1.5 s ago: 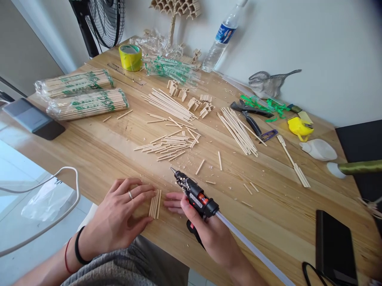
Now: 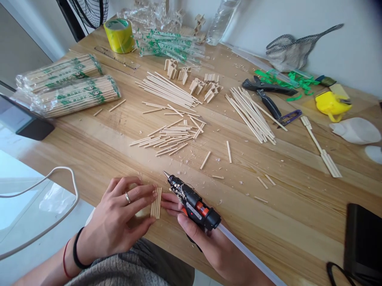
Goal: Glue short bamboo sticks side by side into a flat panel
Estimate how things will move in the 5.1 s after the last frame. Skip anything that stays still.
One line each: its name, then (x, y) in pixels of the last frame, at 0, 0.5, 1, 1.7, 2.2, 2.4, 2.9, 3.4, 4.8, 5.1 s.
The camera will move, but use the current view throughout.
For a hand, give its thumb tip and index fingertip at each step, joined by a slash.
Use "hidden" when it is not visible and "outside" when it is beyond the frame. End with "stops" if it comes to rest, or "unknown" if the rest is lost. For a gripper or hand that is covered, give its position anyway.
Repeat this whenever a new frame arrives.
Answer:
black hot glue gun: (194, 205) (193, 207) (193, 207) (194, 206) (196, 201) (217, 187) (251, 162) (255, 160) (270, 158) (270, 158)
flat panel of glued bamboo sticks: (156, 203) (157, 203) (156, 203) (157, 203) (156, 202) (156, 203) (154, 203) (177, 199) (237, 164) (244, 162)
left hand: (151, 211)/(160, 198) (151, 212)/(159, 198) (152, 212)/(159, 199) (153, 211)/(158, 199) (152, 212)/(158, 199) (153, 213)/(156, 196) (153, 212)/(157, 188) (168, 208)/(179, 181) (220, 175)/(229, 142) (221, 171)/(230, 139)
right hand: (177, 212)/(163, 196) (177, 218)/(163, 200) (178, 218)/(164, 201) (179, 216)/(164, 202) (183, 214)/(166, 203) (203, 197)/(191, 196) (252, 177)/(252, 167) (268, 161)/(249, 171) (224, 182)/(251, 148) (229, 179)/(263, 146)

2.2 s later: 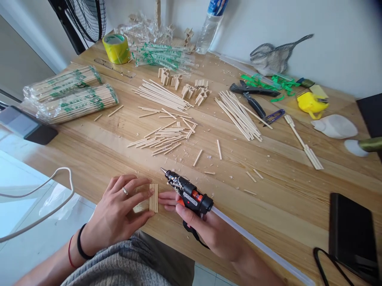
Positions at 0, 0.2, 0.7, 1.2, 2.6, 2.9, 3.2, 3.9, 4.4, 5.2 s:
black hot glue gun: (189, 194) (208, 182) (241, 160) (242, 156) (253, 155) stops
flat panel of glued bamboo sticks: (153, 198) (153, 198) (152, 199) (171, 191) (223, 159) (228, 157) (223, 158) (220, 163) (223, 162) (223, 162)
left hand: (151, 207)/(155, 194) (151, 208)/(154, 192) (151, 208)/(154, 185) (164, 201)/(172, 174) (208, 168)/(215, 140) (208, 164)/(215, 137) (209, 166)/(217, 143) (209, 165)/(217, 150) (208, 170)/(217, 154) (208, 169)/(216, 155)
right hand: (176, 203)/(162, 197) (193, 189)/(185, 190) (242, 172)/(241, 163) (247, 155)/(235, 165) (212, 176)/(233, 145) (217, 172)/(242, 142) (213, 174)/(236, 142) (210, 178)/(232, 144) (211, 177)/(236, 145) (210, 177)/(238, 146)

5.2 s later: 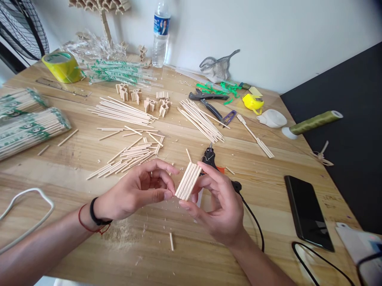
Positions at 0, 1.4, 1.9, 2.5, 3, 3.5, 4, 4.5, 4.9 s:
flat panel of glued bamboo sticks: (188, 181) (188, 183) (179, 192) (178, 193) (177, 190) (174, 185) (175, 185) (176, 183) (176, 178)
left hand: (173, 194)/(179, 176) (172, 196)/(178, 177) (171, 210)/(186, 169) (174, 210)/(184, 175) (169, 204)/(183, 173) (168, 199)/(178, 170) (168, 201)/(180, 168) (170, 197)/(181, 167) (172, 196)/(175, 162)
right hand: (179, 199)/(197, 163) (179, 201)/(198, 164) (172, 213)/(185, 172) (173, 215)/(182, 172) (174, 207)/(182, 171) (173, 203)/(179, 163) (174, 203)/(181, 160) (177, 202)/(180, 158) (177, 198)/(176, 201)

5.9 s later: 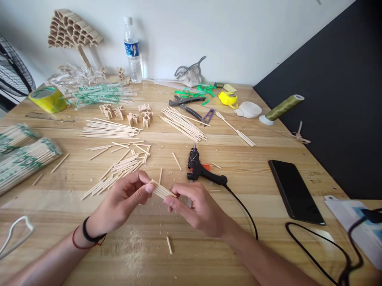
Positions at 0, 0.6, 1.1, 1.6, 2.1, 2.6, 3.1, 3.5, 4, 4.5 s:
flat panel of glued bamboo sticks: (162, 191) (161, 196) (161, 192) (160, 192) (163, 188) (164, 189) (163, 189) (168, 182) stops
left hand: (154, 186)/(150, 194) (158, 193)/(150, 207) (159, 190)/(148, 206) (157, 189)/(148, 207) (152, 182)/(153, 205) (154, 182)/(150, 194) (141, 179)/(142, 190) (150, 181)/(152, 184) (155, 185)/(154, 197) (147, 180)/(149, 194)
right hand: (165, 199)/(172, 215) (166, 201)/(183, 213) (165, 199)/(181, 210) (166, 199)/(180, 211) (169, 192)/(181, 207) (169, 193)/(180, 208) (171, 193)/(182, 209) (175, 187)/(178, 203) (172, 188)/(177, 204) (173, 187)/(175, 202)

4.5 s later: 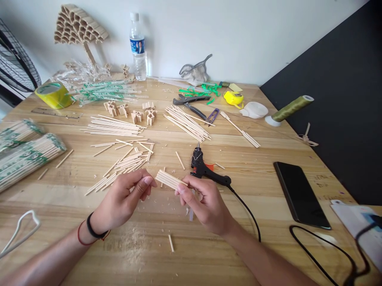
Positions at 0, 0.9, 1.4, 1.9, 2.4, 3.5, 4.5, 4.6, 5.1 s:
flat panel of glued bamboo sticks: (171, 180) (168, 202) (164, 206) (167, 199) (168, 202) (167, 199) stops
left hand: (152, 177)/(153, 192) (165, 196)/(160, 211) (173, 212)/(158, 225) (168, 203)/(157, 217) (167, 203)/(154, 217) (169, 201)/(167, 205) (169, 202)/(160, 211) stops
right hand: (178, 185)/(179, 201) (169, 200)/(185, 217) (169, 197)/(178, 214) (172, 194)/(185, 212) (169, 201)/(183, 214) (171, 195)/(190, 211) (177, 193)/(190, 212) (176, 192)/(191, 212) (178, 190)/(188, 213)

